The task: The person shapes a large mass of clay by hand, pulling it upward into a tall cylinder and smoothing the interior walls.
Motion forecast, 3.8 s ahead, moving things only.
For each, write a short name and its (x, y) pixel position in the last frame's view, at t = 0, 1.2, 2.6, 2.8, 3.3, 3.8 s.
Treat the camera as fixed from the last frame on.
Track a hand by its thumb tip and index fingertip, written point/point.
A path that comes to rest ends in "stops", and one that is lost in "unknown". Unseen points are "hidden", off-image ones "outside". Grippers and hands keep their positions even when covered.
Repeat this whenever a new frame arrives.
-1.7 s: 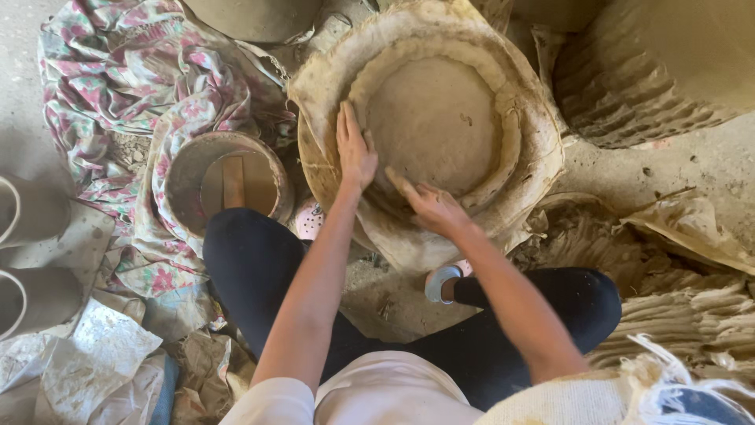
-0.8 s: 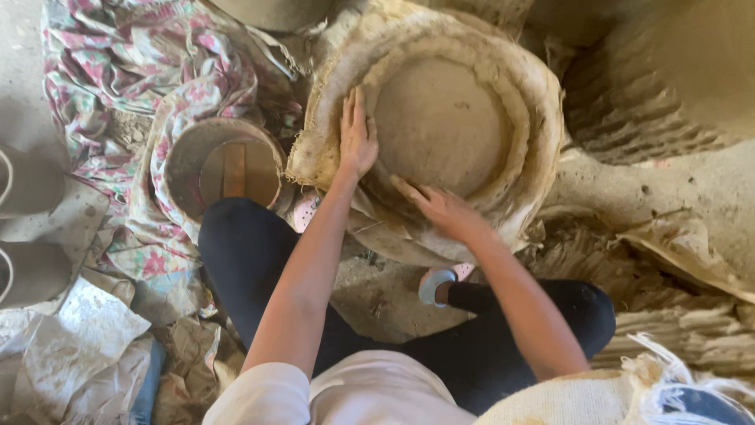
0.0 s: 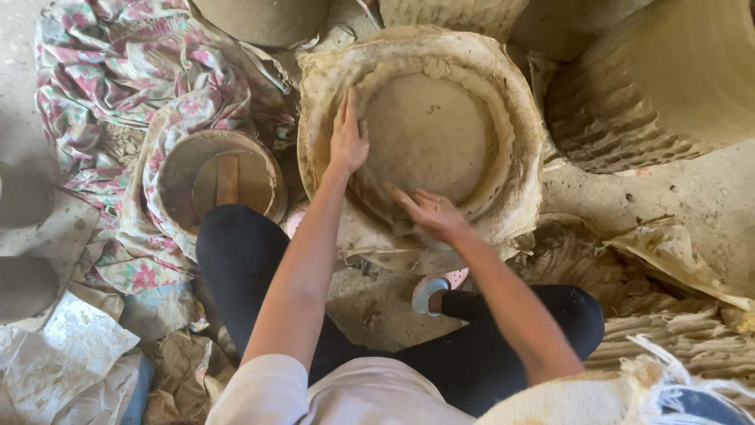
left hand: (361, 123)/(349, 88) (373, 119)/(351, 82) (364, 133)/(348, 85) (357, 140)/(347, 93) (357, 148)/(338, 108) (369, 135)/(326, 110)
right hand: (418, 213)/(392, 190) (443, 229)/(411, 206) (422, 227)/(395, 195) (426, 227)/(400, 191) (428, 226)/(403, 190) (433, 220)/(404, 188)

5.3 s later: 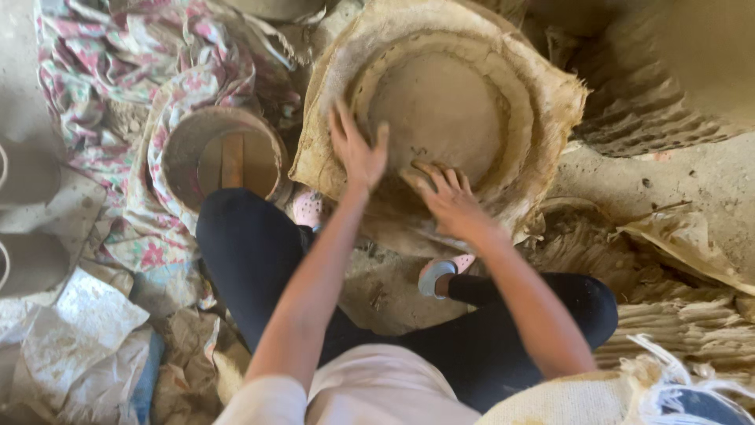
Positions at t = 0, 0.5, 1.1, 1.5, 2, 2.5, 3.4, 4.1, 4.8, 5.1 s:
round clay pot base on sack-covered pottery wheel: (439, 118) (438, 111) (437, 118) (424, 129) (438, 142) (411, 116) (420, 128) (420, 138) (423, 131) (426, 137)
left hand: (386, 125)/(340, 99) (367, 128)/(350, 84) (366, 133)/(345, 93) (345, 78)/(314, 52) (388, 135)/(346, 102) (354, 96)/(324, 47) (364, 78)/(343, 36) (379, 51)/(371, 33) (414, 58)/(389, 25) (421, 57)/(398, 17)
right hand: (439, 211)/(419, 170) (442, 215)/(414, 172) (422, 209)/(425, 166) (483, 166)/(483, 142) (491, 128)/(508, 96) (541, 179)/(569, 144) (528, 183)/(548, 148) (529, 144)/(543, 113) (473, 157)/(502, 117) (490, 129)/(525, 100)

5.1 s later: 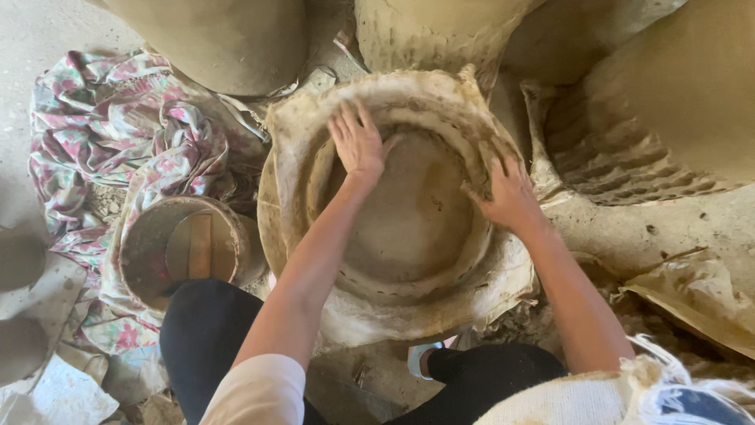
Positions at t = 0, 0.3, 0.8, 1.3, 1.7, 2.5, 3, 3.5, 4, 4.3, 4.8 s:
left hand: (390, 131)/(364, 100) (401, 134)/(381, 99) (397, 132)/(381, 93) (414, 142)/(379, 98) (414, 144)/(380, 100) (415, 145)/(383, 104) (414, 134)/(380, 99) (419, 140)/(393, 108) (418, 136)/(391, 105) (420, 134)/(383, 96) (413, 133)/(389, 102)
right hand: (459, 192)/(491, 161) (442, 206)/(465, 153) (449, 203)/(477, 159) (445, 214)/(482, 169) (453, 187)/(487, 143) (455, 197)/(491, 154) (448, 201)/(484, 165) (449, 170)/(481, 132) (441, 195)/(484, 168) (442, 168)/(482, 128) (437, 193)/(474, 161)

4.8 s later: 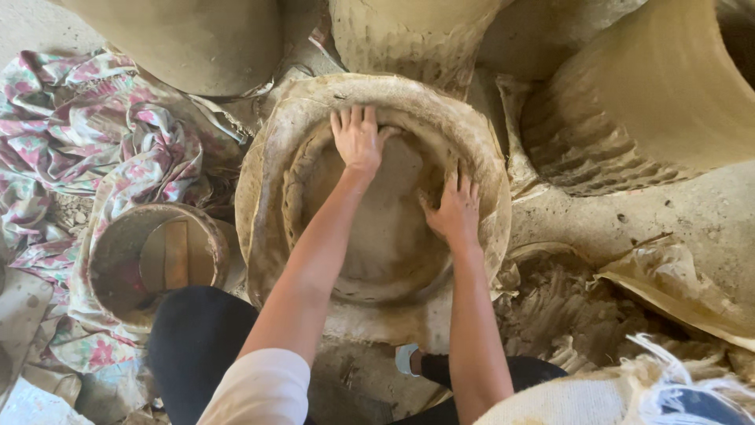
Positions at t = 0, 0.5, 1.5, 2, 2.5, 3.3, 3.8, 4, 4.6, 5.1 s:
left hand: (393, 135)/(368, 104) (396, 132)/(374, 99) (408, 137)/(373, 97) (403, 138)/(372, 95) (398, 144)/(367, 99) (405, 145)/(381, 100) (403, 136)/(376, 101) (401, 140)/(390, 103) (392, 137)/(391, 103) (325, 199)/(322, 188)
right hand: (419, 195)/(455, 162) (419, 182)/(450, 144) (420, 193)/(458, 161) (439, 173)/(478, 140) (419, 199)/(456, 171) (445, 178)/(485, 151) (421, 201)/(464, 170) (418, 212)/(465, 183) (435, 251)/(467, 248) (491, 204)/(487, 222)

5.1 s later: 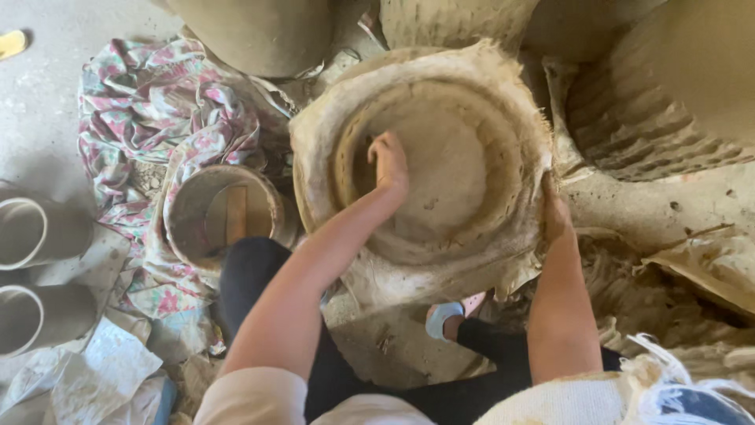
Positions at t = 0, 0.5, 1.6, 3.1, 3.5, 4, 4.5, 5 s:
left hand: (377, 163)/(374, 152) (374, 166)/(372, 161) (374, 165)/(369, 166) (373, 178)/(374, 180) (370, 175)/(374, 177) (378, 178)/(382, 182) stops
right hand: (547, 171)/(540, 192) (436, 285)/(440, 279) (413, 315)/(404, 298) (516, 251)/(506, 256) (501, 232)/(489, 229) (470, 276)/(459, 279) (583, 129)/(596, 143) (433, 302)/(423, 295)

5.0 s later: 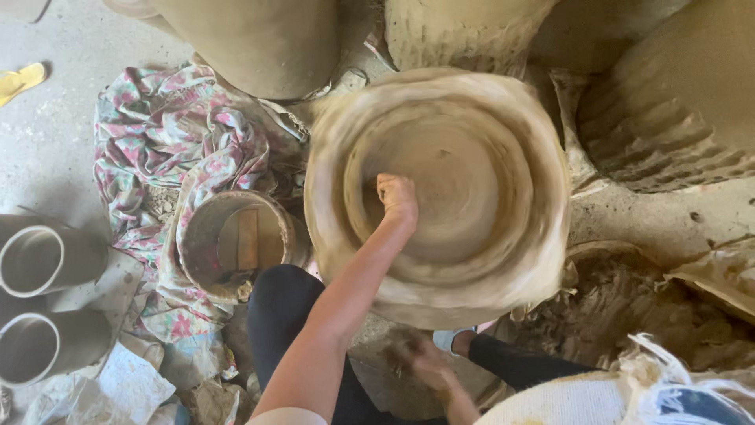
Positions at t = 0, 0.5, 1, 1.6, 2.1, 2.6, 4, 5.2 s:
round clay pot base on sack-covered pottery wheel: (436, 192) (440, 198) (429, 192) (432, 202) (432, 197) (432, 196) (436, 199) (428, 174)
left hand: (383, 200)/(390, 199) (389, 195)/(384, 192) (392, 195)/(393, 198) (399, 193)/(392, 191) (396, 191)/(391, 189) (404, 192)/(398, 192) (419, 193)/(417, 194) (362, 179)/(364, 165)
right hand: (445, 322)/(435, 314) (580, 197)/(557, 228) (506, 265)/(498, 254) (454, 327)/(450, 326) (583, 162)/(584, 175) (424, 347)/(411, 339) (487, 309)/(486, 307) (468, 337)/(465, 314)

